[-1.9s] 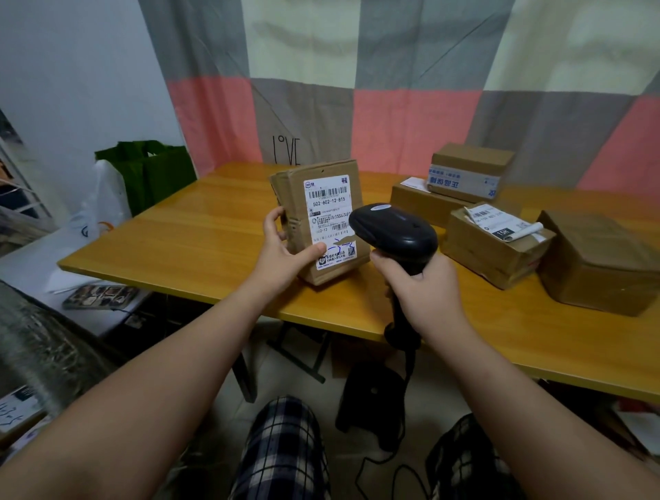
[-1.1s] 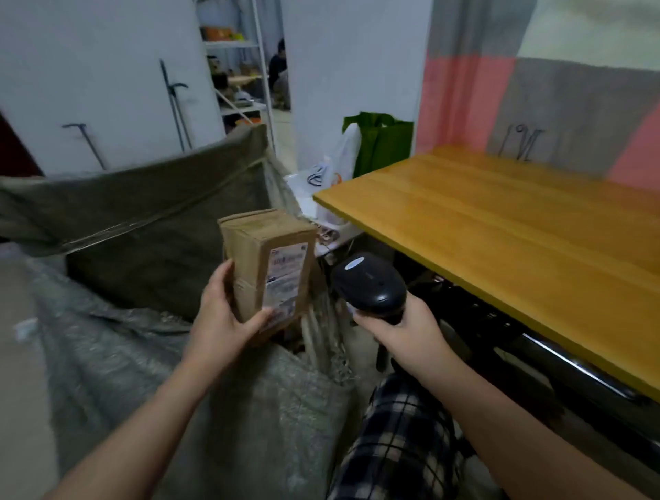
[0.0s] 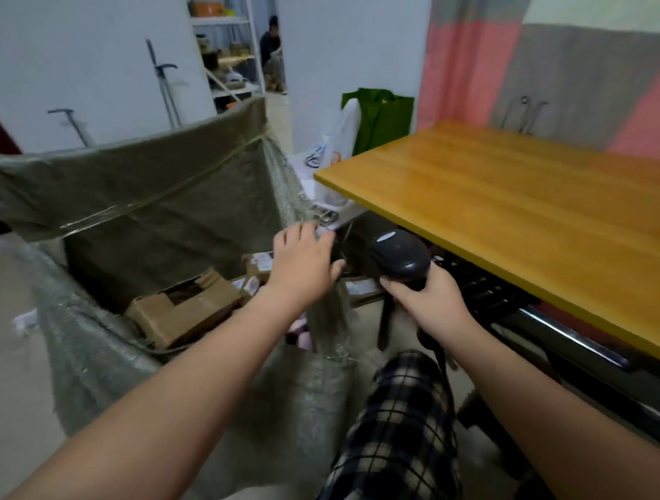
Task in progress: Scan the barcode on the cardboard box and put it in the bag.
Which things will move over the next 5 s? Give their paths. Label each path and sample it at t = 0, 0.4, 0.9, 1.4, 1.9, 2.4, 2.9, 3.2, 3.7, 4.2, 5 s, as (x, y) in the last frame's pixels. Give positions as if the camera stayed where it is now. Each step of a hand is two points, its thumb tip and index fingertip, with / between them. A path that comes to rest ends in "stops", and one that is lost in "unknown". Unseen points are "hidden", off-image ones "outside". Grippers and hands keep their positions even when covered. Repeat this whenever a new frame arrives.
black handheld barcode scanner: (402, 264) outside outside outside outside outside outside outside outside outside (501, 250)
small cardboard box with 15H label: outside outside outside outside outside outside outside outside outside outside (450, 231)
left hand: (343, 257)/(329, 231) (659, 268)/(653, 228) outside outside outside outside outside outside outside outside (419, 240)/(396, 202)
right hand: (381, 277)/(392, 258) outside outside outside outside outside outside outside outside outside (473, 265)/(475, 271)

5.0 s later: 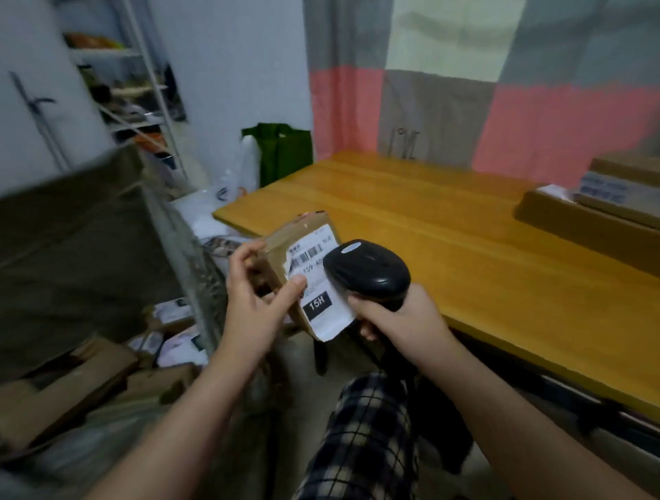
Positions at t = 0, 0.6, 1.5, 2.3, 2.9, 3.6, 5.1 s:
black handheld barcode scanner: (371, 280) (245, 324) (571, 283) outside outside outside (620, 291)
small cardboard box with 15H label: (307, 276) (146, 294) (175, 299) stops
small cardboard box with blue-printed tape: (624, 188) (624, 188) (624, 188) (645, 186) (604, 206) (535, 264) (511, 237)
left hand: (300, 279)/(269, 248) (167, 322)/(144, 285) (456, 257)/(448, 229) (642, 146)/(596, 149) (566, 196)/(567, 179) (502, 243)/(503, 227) (520, 240)/(486, 182)
right hand: (350, 298)/(353, 303) (228, 343)/(237, 333) (531, 282)/(537, 282) outside outside (630, 273)/(627, 272) (569, 291)/(587, 307)

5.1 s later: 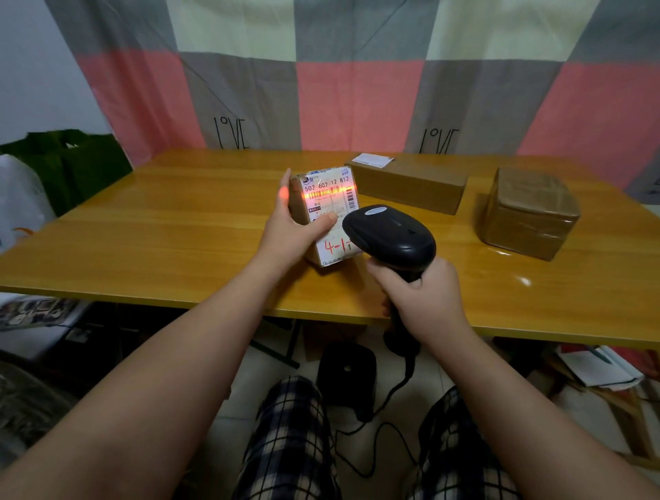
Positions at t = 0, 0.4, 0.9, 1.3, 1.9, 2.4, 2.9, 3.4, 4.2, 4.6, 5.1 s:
black handheld barcode scanner: (396, 249) (403, 260) (418, 271) (374, 270) (76, 419) (86, 420) (124, 374) (303, 272) (513, 191) (486, 193) (408, 244)
small cardboard box with blue-printed tape: (326, 216) (327, 217) (320, 203) (288, 225) outside outside (20, 478) outside hidden hidden hidden
long narrow cardboard box: (406, 183) (406, 183) (406, 183) (406, 183) (406, 183) (406, 183) (406, 183) (406, 183) (401, 181) (378, 209) (333, 242)
left hand: (331, 218)/(289, 169) (330, 219)/(286, 172) (331, 215)/(295, 152) (312, 226)/(243, 161) outside outside (52, 448)/outside (213, 292)/(201, 260) (452, 195)/(440, 167) (422, 223)/(412, 199) (355, 258)/(313, 234)
right hand: (365, 260)/(377, 272) (372, 269)/(382, 279) (386, 280)/(397, 297) (340, 288)/(351, 302) (42, 478)/(69, 426) (78, 457)/(101, 412) (110, 420)/(113, 383) (276, 284)/(283, 282) (486, 187)/(484, 195) (461, 184)/(466, 192) (376, 243)/(379, 243)

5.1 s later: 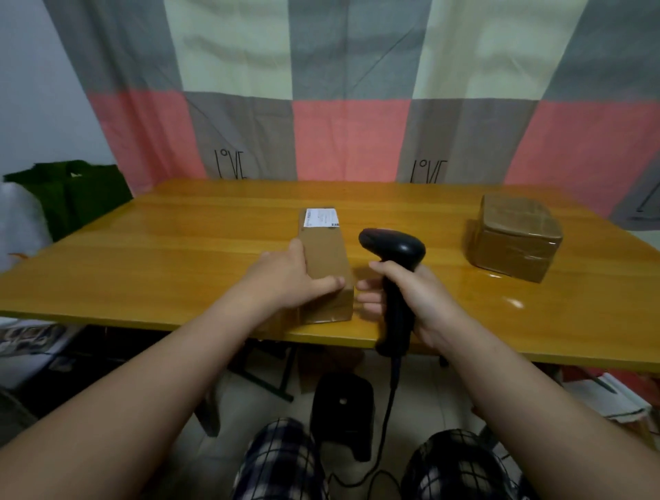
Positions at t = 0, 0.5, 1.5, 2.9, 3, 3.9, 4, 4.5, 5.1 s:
black handheld barcode scanner: (396, 264) (393, 272) (416, 244) (369, 318) (371, 317) (381, 307) (382, 298) (97, 383) outside
long narrow cardboard box: (325, 264) (321, 258) (302, 263) (325, 252) (320, 251) (314, 250) (307, 250) outside outside
left hand: (345, 278)/(305, 256) (320, 244)/(295, 247) (245, 248)/(222, 232) (292, 268)/(263, 235) (292, 271)/(263, 235) (286, 266)/(260, 247) (283, 267)/(257, 246) outside unknown
right hand: (365, 263)/(368, 263) (355, 268)/(365, 267) (384, 265)/(391, 247) (341, 327)/(346, 333) (343, 327)/(349, 336) (350, 313)/(360, 328) (347, 302)/(361, 318) (63, 433)/(66, 405) outside/(3, 487)

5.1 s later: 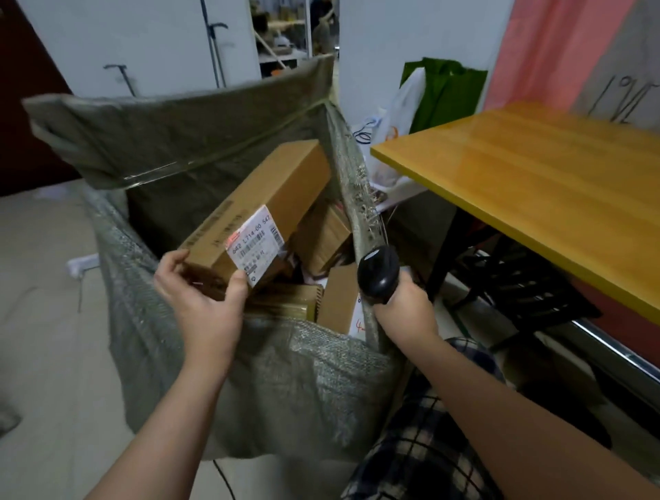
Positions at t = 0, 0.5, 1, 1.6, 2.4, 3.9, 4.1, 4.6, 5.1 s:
black handheld barcode scanner: (378, 276) (393, 258) (414, 240) outside hidden outside outside outside outside
long narrow cardboard box: (258, 219) (293, 213) (312, 215) hidden hidden hidden hidden hidden (292, 226)
tape-wrapped cardboard box with 102 label: outside outside outside outside outside outside outside outside (540, 222)
left hand: (241, 270)/(189, 249) (297, 220)/(277, 191) (314, 223)/(293, 209) outside unknown
right hand: (374, 300)/(386, 278) (379, 282)/(391, 260) (399, 265)/(409, 237) outside unknown

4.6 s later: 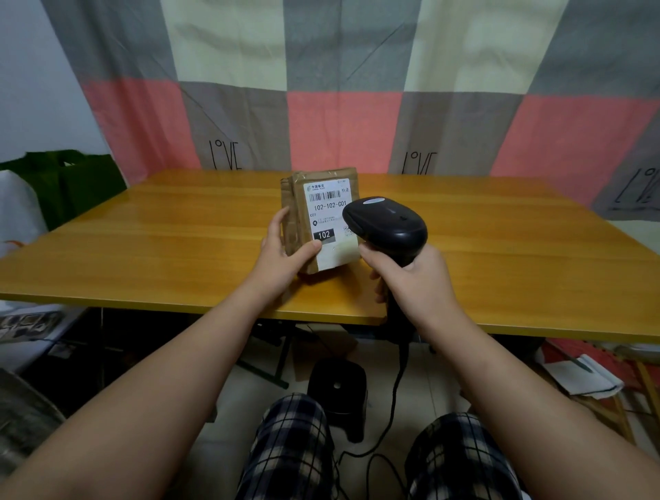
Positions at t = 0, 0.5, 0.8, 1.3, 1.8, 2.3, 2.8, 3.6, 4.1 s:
black handheld barcode scanner: (392, 241) (186, 313) (28, 393) outside outside outside outside (125, 348) (378, 219)
tape-wrapped cardboard box with 102 label: (323, 221) (27, 347) outside outside outside hidden hidden hidden hidden
large gray-green woven sack: (23, 407) (23, 407) (23, 407) outside hidden hidden hidden outside outside
left hand: (327, 240)/(292, 202) (63, 369)/(35, 345) outside outside outside outside unknown
right hand: (359, 248)/(365, 252) (142, 358)/(153, 311) outside outside outside outside outside (113, 389)/(126, 339) (366, 200)/(371, 226)

